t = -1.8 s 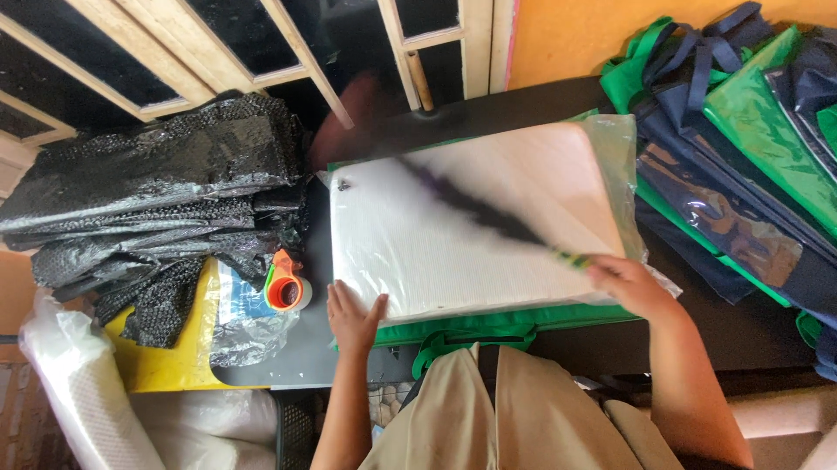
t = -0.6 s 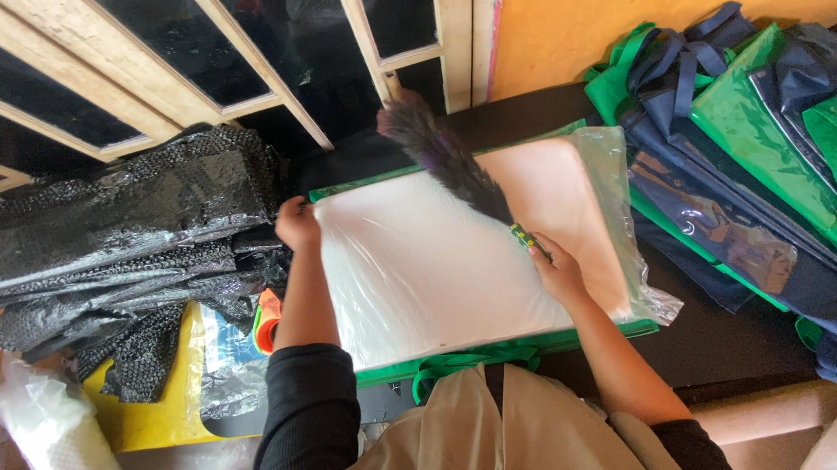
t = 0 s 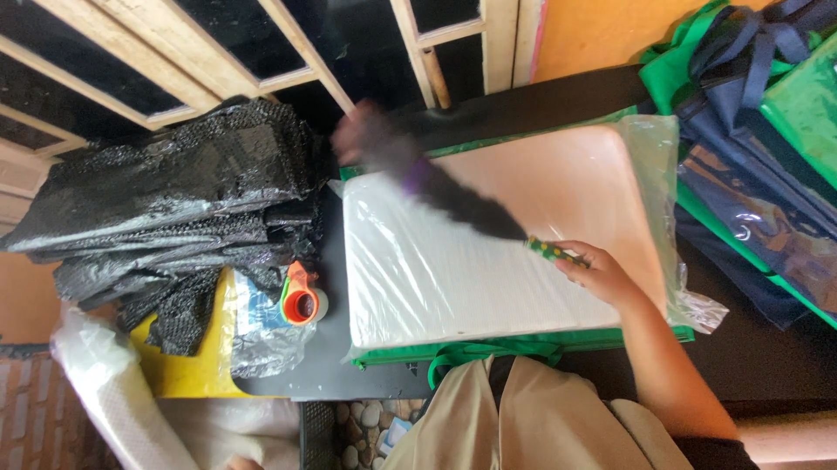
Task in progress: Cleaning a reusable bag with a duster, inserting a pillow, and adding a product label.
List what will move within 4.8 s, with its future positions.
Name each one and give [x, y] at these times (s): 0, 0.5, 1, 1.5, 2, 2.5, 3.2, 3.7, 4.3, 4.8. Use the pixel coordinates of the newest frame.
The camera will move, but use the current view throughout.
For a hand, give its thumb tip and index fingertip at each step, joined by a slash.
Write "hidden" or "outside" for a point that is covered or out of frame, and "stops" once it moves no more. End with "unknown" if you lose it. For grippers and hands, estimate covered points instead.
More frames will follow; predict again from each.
feather duster with green and yellow handle: [442, 192] [489, 156] [492, 172] [553, 177] [555, 182] [560, 185] [589, 210] [625, 203] outside outside
left hand: [219, 445]/[227, 452] [289, 461]/[287, 461] [357, 296]/[346, 286] [417, 286]/[385, 263] [417, 289]/[386, 265] [417, 289]/[387, 264] [415, 289]/[385, 265] [415, 289]/[385, 264] [360, 307]/[337, 295] [317, 335]/[328, 327]
right hand: [557, 259]/[551, 241] [545, 224]/[549, 206] [546, 242]/[550, 225] [614, 249]/[614, 234] [620, 258]/[619, 240] [619, 263]/[620, 248] [700, 312]/[690, 292] [700, 304]/[697, 282] [791, 284]/outside [693, 280]/[680, 279]

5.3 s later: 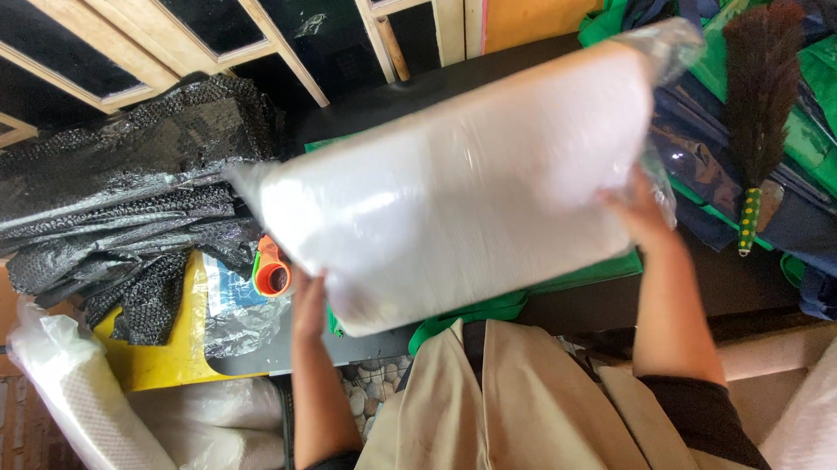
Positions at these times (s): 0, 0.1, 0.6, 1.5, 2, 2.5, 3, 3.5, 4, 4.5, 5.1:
white pillow in clear plastic wrap: [464, 196] [455, 185] [460, 202] [509, 246] [633, 286] [701, 463] [629, 437] [656, 450] [549, 372] [532, 298] [498, 269]
green zippered bag with clear window: [504, 303] [504, 303] [504, 303] [504, 303] [426, 182] [461, 169] [461, 171] [457, 167] [448, 174] [430, 163] [448, 144]
left hand: [321, 277]/[297, 258] [346, 273]/[328, 265] [328, 280]/[326, 277] [417, 352]/[391, 332] [434, 342]/[445, 317] [460, 257]/[477, 249] [455, 174]/[458, 202] [420, 168]/[433, 193] [419, 169]/[432, 197] [394, 264]/[400, 236] [352, 240]/[349, 232]
right hand: [598, 193]/[625, 163] [574, 210]/[616, 185] [611, 239]/[619, 244] [509, 304]/[541, 324] [645, 343]/[680, 342] outside outside outside [592, 449]/[593, 407] [577, 377]/[580, 354] [528, 337]/[577, 358]

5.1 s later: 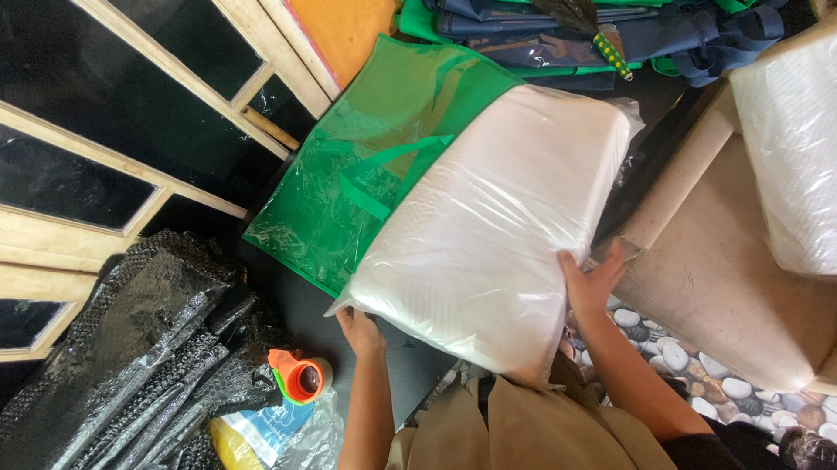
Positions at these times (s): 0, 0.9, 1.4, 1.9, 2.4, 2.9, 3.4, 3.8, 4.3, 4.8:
white pillow in clear plastic wrap: [490, 228] [479, 202] [473, 205] [455, 216] [480, 233] [476, 221] [474, 211] [462, 198] [454, 181] [411, 170]
green zippered bag with clear window: [379, 163] [363, 170] [371, 164] [371, 164] [388, 176] [409, 186] [438, 191] [428, 179] [423, 168] [394, 166]
left hand: [361, 295]/[353, 293] [350, 297]/[351, 297] [350, 309]/[344, 309] [338, 313]/[336, 313] [363, 341]/[366, 341] [401, 359]/[400, 365] [428, 385]/[426, 396] [405, 366]/[403, 365] [392, 340]/[362, 334] [386, 330]/[381, 332]
right hand: [557, 253]/[604, 240] [359, 295]/[351, 285] [416, 246]/[400, 238] [497, 101]/[482, 86] [528, 117]/[517, 117] [566, 130]/[553, 129] [604, 152]/[594, 151] [587, 145]/[580, 138] [577, 121]/[556, 96] [539, 121]/[532, 86]

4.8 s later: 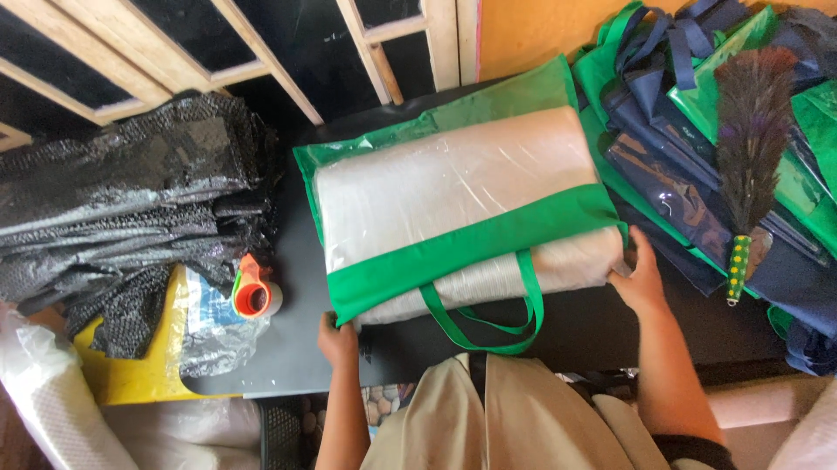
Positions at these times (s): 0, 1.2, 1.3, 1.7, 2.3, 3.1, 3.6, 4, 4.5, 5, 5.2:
white pillow in clear plastic wrap: [464, 215] [461, 195] [460, 191] [456, 195] [455, 205] [444, 205] stops
green zippered bag with clear window: [458, 196] [460, 196] [460, 195] [456, 202] [455, 211] [456, 216] [465, 215] [476, 216] [467, 217] [461, 215] [445, 218]
blue and white product label card: hidden hidden hidden hidden hidden hidden hidden [231, 295] [232, 291] [232, 308] [204, 334]
left hand: [343, 316]/[338, 314] [352, 316]/[340, 308] [351, 310]/[344, 312] [319, 320]/[309, 309] [345, 330]/[320, 328] [420, 331]/[411, 324] [361, 356]/[364, 351] [232, 341]/[226, 338] [229, 308]/[222, 311] [220, 342]/[204, 354] [191, 380]/[169, 390]
right hand: [613, 268]/[638, 234] [591, 253]/[613, 244] [590, 247]/[603, 251] [606, 257]/[614, 259] [603, 282]/[618, 276] [508, 317]/[514, 290] [517, 323]/[518, 328] [482, 319]/[485, 313] [459, 349]/[468, 342] [451, 352]/[461, 344] [438, 348]/[463, 359]

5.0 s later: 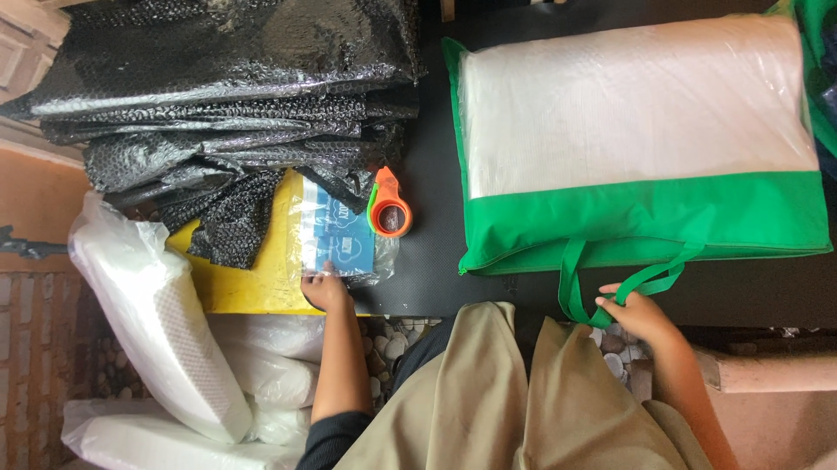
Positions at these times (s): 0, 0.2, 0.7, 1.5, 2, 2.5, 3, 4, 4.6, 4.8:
green zippered bag with clear window: [636, 150] [637, 150] [649, 147] [657, 155] [794, 157] [798, 154] [764, 154] [634, 155] [617, 163] [617, 161]
blue and white product label card: [340, 228] [333, 253] [585, 245] [743, 319] [623, 276] [653, 170] [625, 139] [637, 133] stops
left hand: [328, 264]/[310, 274] [322, 300]/[296, 308] [550, 276]/[544, 253] [621, 239]/[616, 240] [747, 333]/[740, 315] [724, 375]/[713, 369] [681, 373]/[679, 368] [461, 266]/[457, 266] [444, 260]/[442, 261] [436, 258]/[434, 258]
right hand: [601, 298]/[604, 290] [605, 293]/[630, 307] [596, 260]/[565, 247] [746, 331]/[746, 317] [628, 274]/[610, 259] [640, 264]/[672, 250] [575, 191]/[585, 153] [472, 290]/[475, 277] [482, 268]/[482, 269] [540, 266]/[538, 263]

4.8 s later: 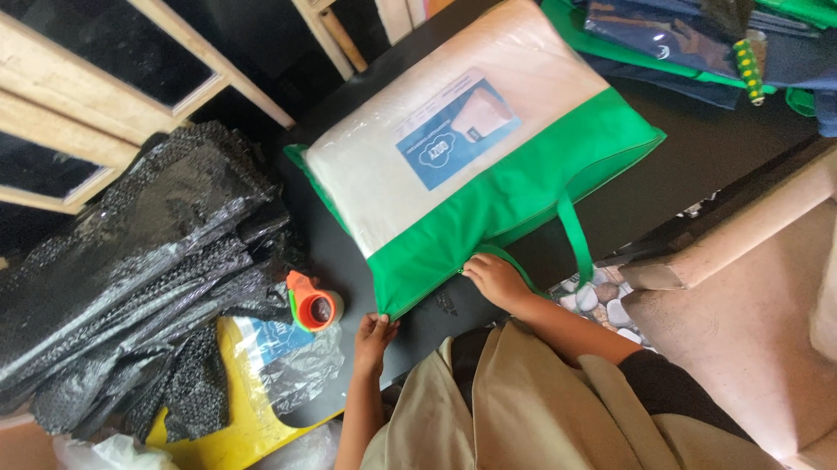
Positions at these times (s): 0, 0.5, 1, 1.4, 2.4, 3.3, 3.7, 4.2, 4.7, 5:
feather duster with green and yellow handle: [732, 26] [732, 26] [732, 26] [732, 26] outside [450, 82] [433, 97] [432, 85] [490, 82] [495, 162]
green zippered bag with clear window: [468, 159] [472, 154] [481, 146] [491, 147] [481, 149] stops
left hand: [385, 315]/[384, 316] [374, 318]/[374, 322] [368, 322]/[371, 324] [365, 325]/[368, 325] [403, 241]/[372, 237] [406, 248]/[372, 244] [406, 249]/[372, 244] [405, 248]/[372, 244] [370, 214]/[343, 214] [339, 179]/[316, 189]
right hand: [461, 275]/[459, 273] [569, 213]/[566, 209] [620, 176]/[614, 176] [691, 129]/[697, 125] [613, 95]/[643, 78] [526, 137]/[514, 117] [516, 148]/[507, 130] [510, 140]/[504, 124] [601, 112]/[590, 101] [625, 135]/[610, 128]

